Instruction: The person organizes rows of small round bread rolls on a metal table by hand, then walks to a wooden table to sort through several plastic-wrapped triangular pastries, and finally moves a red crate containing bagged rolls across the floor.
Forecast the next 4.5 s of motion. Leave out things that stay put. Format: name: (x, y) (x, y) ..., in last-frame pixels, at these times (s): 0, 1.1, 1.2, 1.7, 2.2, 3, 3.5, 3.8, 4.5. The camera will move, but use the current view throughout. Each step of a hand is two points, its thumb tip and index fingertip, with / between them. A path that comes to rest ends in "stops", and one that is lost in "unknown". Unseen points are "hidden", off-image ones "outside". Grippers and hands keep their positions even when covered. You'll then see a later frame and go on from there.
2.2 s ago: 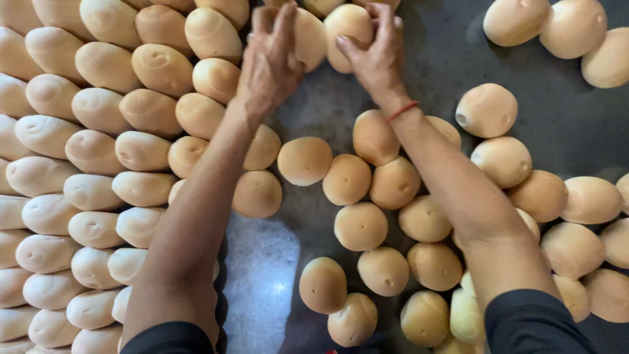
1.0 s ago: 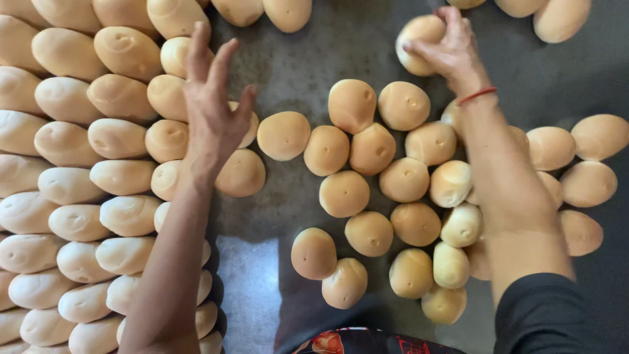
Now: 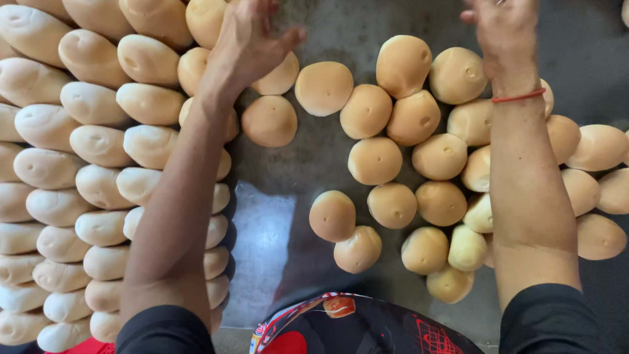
round bread roll: (404, 66) (470, 38) (460, 44) stops
round bread roll: (366, 111) (366, 111) (366, 111) (366, 111) (366, 111) (366, 111) (366, 111) (366, 111) (323, 143)
round bread roll: (324, 88) (324, 88) (324, 88) (346, 54) (364, 65) (398, 2) outside outside outside
round bread roll: (277, 73) (277, 73) (277, 73) (277, 73) (309, 61) outside outside outside outside
round bread roll: (269, 121) (269, 121) (269, 121) (270, 114) (285, 105) (312, 8) outside outside outside
round bread roll: (374, 160) (374, 160) (374, 160) (374, 160) (374, 160) (374, 160) (374, 160) (374, 160) (386, 174)
left hand: (302, 29)/(282, 2) (296, 160)/(259, 131) (287, 159)/(240, 136) (286, 130)/(238, 113) (303, 120)/(249, 91) (314, 47)/outside (332, 24)/outside (352, 67)/(341, 4) (331, 162)/(313, 109)

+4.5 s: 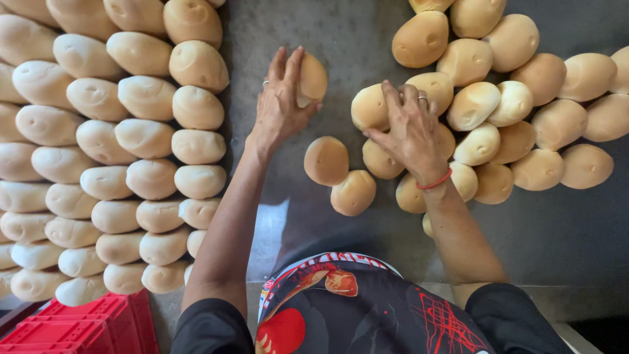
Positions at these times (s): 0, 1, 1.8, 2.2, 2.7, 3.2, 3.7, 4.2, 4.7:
round bread roll: (310, 79) (291, 86) outside outside hidden hidden hidden hidden outside
round bread roll: (374, 108) (334, 97) outside outside stops
round bread roll: (383, 157) (371, 109) outside outside hidden hidden hidden hidden outside
round bread roll: (326, 160) (326, 160) (326, 160) (326, 160) (330, 164) (280, 175) (284, 171) (283, 156) (266, 9)
round bread roll: (353, 193) (353, 193) (353, 193) (353, 193) (350, 196) (323, 180) (320, 179) (315, 161) (306, 13)
round bread roll: (412, 194) (412, 194) (412, 194) (412, 194) (412, 194) (412, 194) (361, 167) (352, 148) (352, 13)
left hand: (320, 104)/(297, 47) (300, 123)/(278, 49) outside (282, 19)/outside (322, 197)/(333, 154) (295, 208)/(268, 164) (295, 203)/(266, 157) (288, 184)/(268, 138) (281, 38)/outside
right hand: (369, 131)/(388, 81) (356, 129)/(379, 80) outside (339, 13)/outside (345, 213)/(363, 169) (436, 206)/(479, 192) (355, 196)/(360, 170) (340, 169)/(350, 130) (330, 39)/outside

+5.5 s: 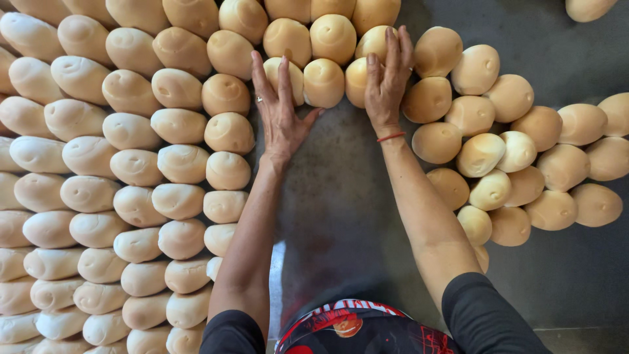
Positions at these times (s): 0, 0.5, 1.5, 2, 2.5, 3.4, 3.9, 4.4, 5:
round bread roll: (447, 189) (447, 189) (447, 189) (447, 189) (447, 189) (447, 189) (381, 118) (369, 128) (391, 168)
pale bread roll: (474, 224) (474, 224) (474, 224) (474, 224) (476, 222) (309, 197) (274, 116) (268, 114) (268, 114)
pale bread roll: (490, 190) (490, 190) (490, 190) (490, 190) (490, 190) (344, 205) (307, 118) (307, 112) (306, 111)
pale bread roll: (517, 150) (517, 150) (517, 150) (517, 150) (511, 148) (385, 200) (333, 128) (343, 138) (353, 133)
left hand: (323, 114)/(284, 56) (324, 120)/(288, 68) (431, 172)/(402, 141) (453, 224)/(451, 190) (502, 252)/(485, 210) (316, 228)/(320, 187) (279, 144)/(279, 89) (342, 164)/(351, 119) (338, 155)/(371, 113)
right hand: (373, 57)/(390, 31) (386, 65)/(397, 43) unknown

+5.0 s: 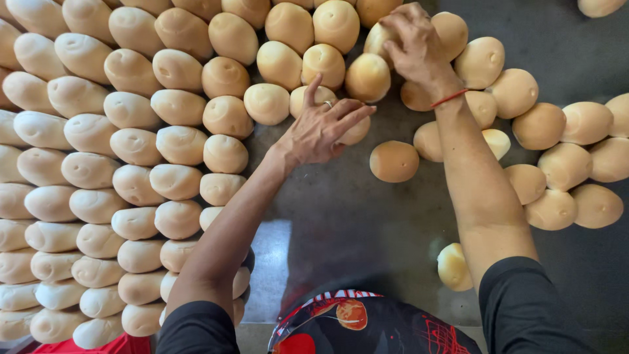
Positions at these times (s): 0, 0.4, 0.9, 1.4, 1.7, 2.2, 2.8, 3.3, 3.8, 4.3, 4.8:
round bread roll: (394, 161) (394, 161) (394, 161) (394, 161) (394, 161) (394, 161) (381, 184) (338, 232) stops
pale bread roll: (309, 101) (309, 100) (315, 101) (324, 103) (321, 106) stops
pale bread roll: (354, 126) (361, 117) (367, 112) (366, 108) (368, 112) stops
oval bread roll: (494, 144) (494, 144) (494, 144) (494, 144) (494, 144) (494, 144) (475, 176) (484, 198) stops
round bread roll: (540, 126) (540, 126) (540, 126) (540, 126) (540, 126) (540, 126) (540, 126) (542, 124) (469, 128) (408, 157) (360, 143)
round bread roll: (429, 141) (429, 141) (429, 141) (429, 141) (429, 141) (429, 141) (429, 141) (429, 141) (412, 173) (334, 185) (274, 142)
round bread roll: (478, 109) (478, 109) (478, 109) (478, 109) (478, 109) (478, 109) (478, 109) (478, 109) (440, 146) (367, 170) (315, 143)
left hand: (337, 147)/(372, 106) (346, 137)/(376, 100) (344, 131)/(354, 92) (348, 128)/(359, 81) (333, 133)/(318, 92) (335, 171)/(319, 140) (382, 213)/(412, 191) (414, 212)/(409, 176) (430, 188)/(409, 140) (335, 209)/(342, 166) (271, 162)/(298, 137)
right hand: (387, 41)/(389, 21) (388, 40)/(395, 23) (352, 124)/(397, 78) (362, 121)/(370, 66) (355, 126)/(390, 63) (391, 150)/(436, 112) (462, 183)/(501, 154) (525, 156)/(546, 140) (473, 145)/(493, 114) (392, 180)/(418, 144) (347, 161)/(388, 137)

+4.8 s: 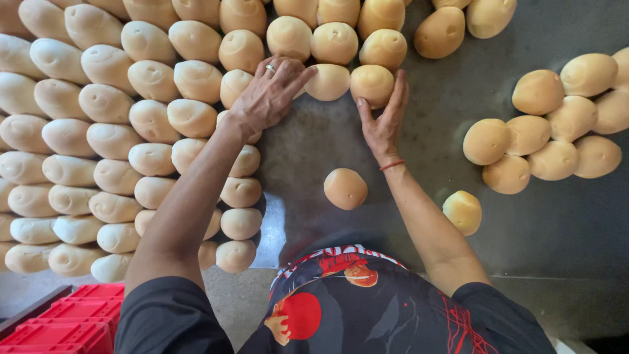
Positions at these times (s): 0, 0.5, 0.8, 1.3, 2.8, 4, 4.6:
round bread roll: (346, 188) (346, 188) (346, 188) (345, 182) (431, 179) (334, 166) (298, 106)
round bread roll: (462, 212) (462, 212) (462, 212) (431, 192) (465, 222) stops
round bread roll: (506, 173) (506, 173) (506, 173) (506, 173) (506, 173) (361, 158) (329, 114)
left hand: (286, 96)/(315, 64) (282, 113)/(288, 49) (315, 145)/(308, 90) (355, 214)/(371, 174) (454, 206)/(481, 189) (344, 196)/(333, 158) (291, 133)/(289, 95)
right hand: (360, 100)/(402, 71) (364, 102)/(411, 77) (411, 134)/(454, 116) (428, 203)/(460, 185) (537, 188)/(588, 169) (355, 176)/(373, 143) (324, 131)/(346, 103)

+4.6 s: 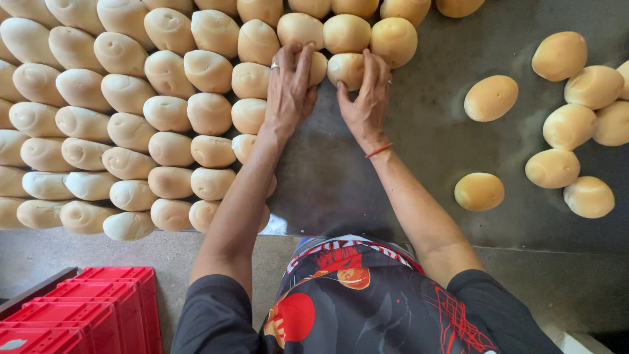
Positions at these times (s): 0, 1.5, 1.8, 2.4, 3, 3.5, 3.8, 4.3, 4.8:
round bread roll: (313, 68) (305, 81) (308, 80) (304, 75) (315, 67) stops
oval bread roll: (490, 98) (383, 82) (385, 84) (388, 84) (394, 82) stops
round bread roll: (346, 70) (342, 70) (352, 51) stops
round bread roll: (552, 168) (552, 168) (552, 168) (552, 168) (552, 168) (549, 165) (544, 163) (578, 153) (401, 132)
round bread roll: (569, 126) (569, 126) (569, 126) (569, 126) (569, 126) (569, 126) (569, 126) (615, 114) (364, 128)
round bread roll: (594, 87) (594, 87) (594, 87) (594, 87) (594, 87) (594, 87) (600, 86) outside (324, 118)
left hand: (308, 87)/(309, 40) (321, 103)/(326, 52) (306, 95)/(308, 54) (305, 87)/(311, 49) (386, 114)/(397, 84) (608, 96)/outside (593, 108)/(613, 62) outside (346, 127)/(298, 110)
right hand: (341, 85)/(366, 52) (364, 95)/(402, 58) (362, 98)/(408, 60) (360, 95)/(420, 60) (541, 127)/(591, 118) (556, 169)/(598, 176) (553, 158)/(590, 170) (561, 152)/outside (391, 152)/(417, 122)

